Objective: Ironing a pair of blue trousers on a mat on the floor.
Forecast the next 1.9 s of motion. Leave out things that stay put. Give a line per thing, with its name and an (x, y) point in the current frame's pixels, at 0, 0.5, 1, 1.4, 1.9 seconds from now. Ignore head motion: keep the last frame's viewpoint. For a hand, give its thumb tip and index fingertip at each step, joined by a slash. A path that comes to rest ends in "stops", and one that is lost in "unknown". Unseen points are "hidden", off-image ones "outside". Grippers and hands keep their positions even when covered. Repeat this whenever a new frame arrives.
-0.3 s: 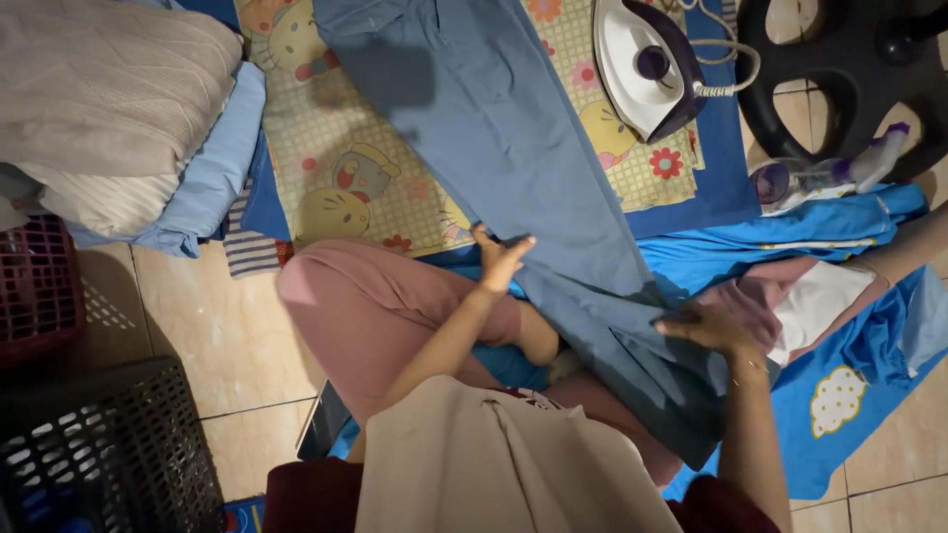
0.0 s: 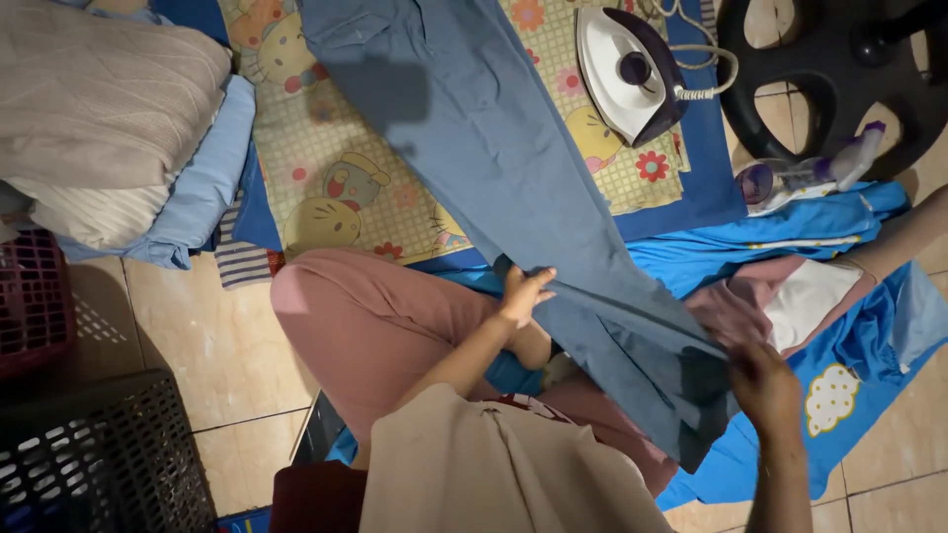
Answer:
blue trousers: (511, 185) (509, 168) (475, 131) stops
white and purple clothes iron: (628, 74) (628, 74) (644, 54) (507, 115) (507, 82)
left hand: (553, 271)/(543, 255) (463, 199)/(445, 171) (391, 90)/(358, 37) (412, 121)/(383, 64) (413, 123)/(383, 70)
right hand: (730, 368)/(730, 351) (648, 207)/(659, 185) (658, 42)/(673, 13) (534, 103)/(535, 76) (523, 62)/(527, 36)

